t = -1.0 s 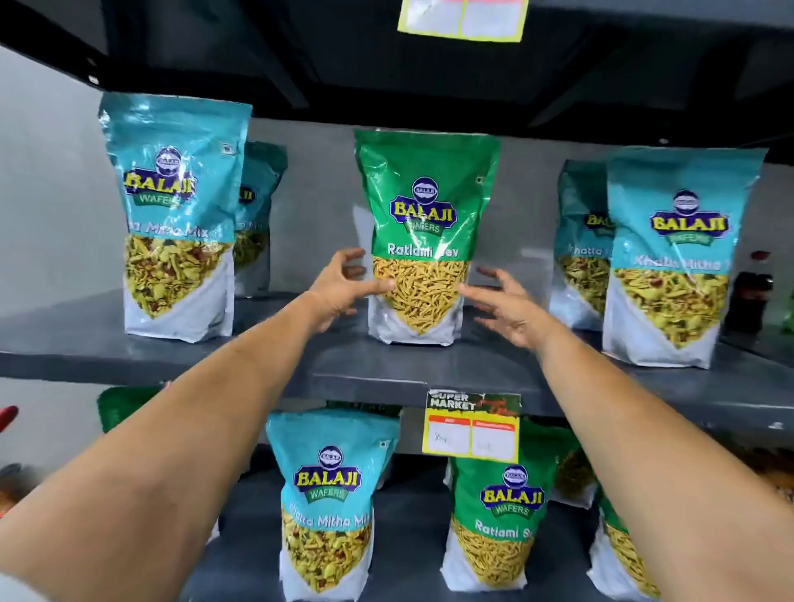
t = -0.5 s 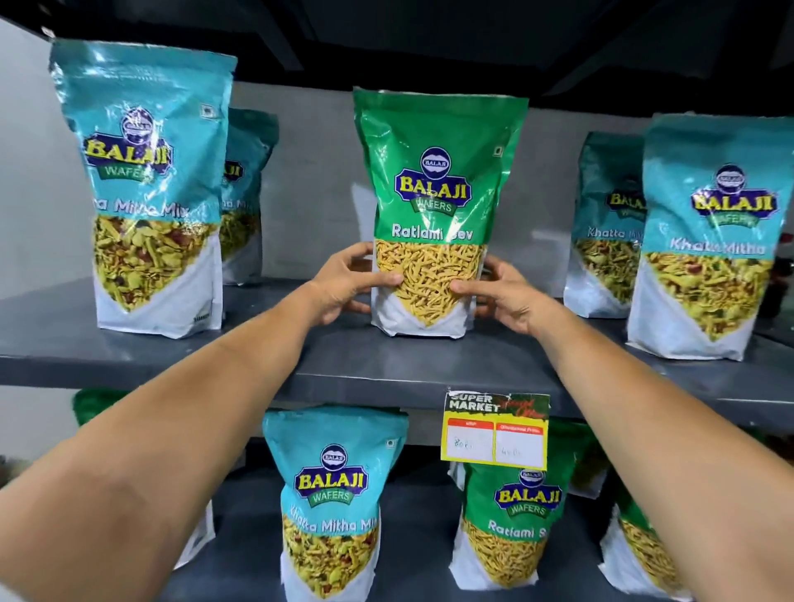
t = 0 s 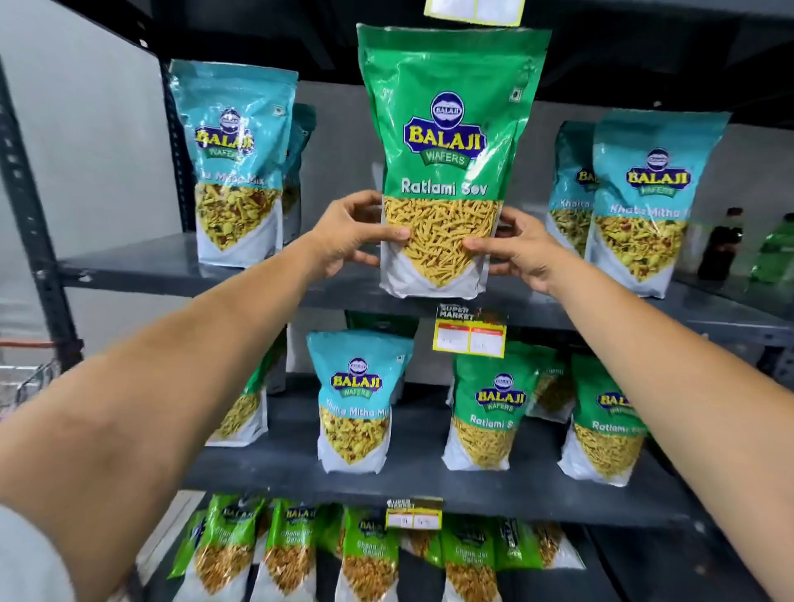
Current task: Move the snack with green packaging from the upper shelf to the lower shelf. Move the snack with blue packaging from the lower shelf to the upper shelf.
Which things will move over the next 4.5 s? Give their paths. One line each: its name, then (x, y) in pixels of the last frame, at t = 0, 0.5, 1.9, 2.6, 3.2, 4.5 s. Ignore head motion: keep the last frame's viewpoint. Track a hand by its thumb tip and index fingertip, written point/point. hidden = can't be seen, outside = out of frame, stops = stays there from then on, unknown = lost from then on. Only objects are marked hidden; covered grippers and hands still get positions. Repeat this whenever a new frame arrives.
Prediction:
green Balaji Ratlami Sev pouch: (443, 164) (377, 292) (264, 396) stops
blue Balaji Khatta Mitha pouch: (356, 401) (356, 401) (356, 401) (367, 399) (371, 426) (442, 193)
left hand: (406, 241)/(401, 213) (322, 396)/(320, 339) (289, 461)/(272, 471) (351, 457)/(332, 426) (349, 508)/(326, 447) (431, 239)/(406, 215)
right hand: (468, 248)/(471, 217) (404, 400)/(420, 341) (335, 465)/(348, 455) (369, 462)/(384, 430) (384, 521)/(404, 475) (453, 243)/(467, 226)

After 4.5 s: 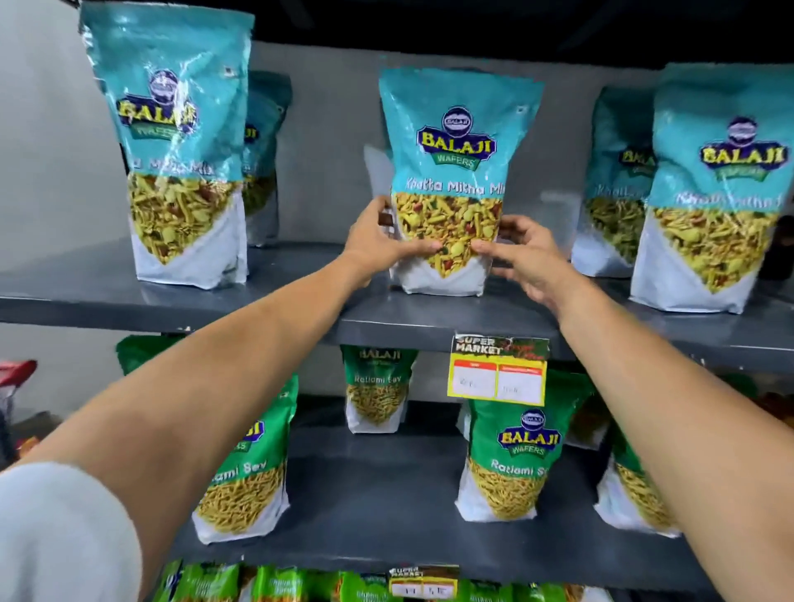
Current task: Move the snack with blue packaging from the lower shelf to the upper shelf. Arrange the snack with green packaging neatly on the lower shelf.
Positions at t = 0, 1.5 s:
blue Balaji Khatta Mitha pouch: (452, 182) (445, 213)
left hand: (440, 244)/(406, 212) (221, 514)/(182, 474)
right hand: (469, 248)/(486, 225) (270, 517)/(303, 457)

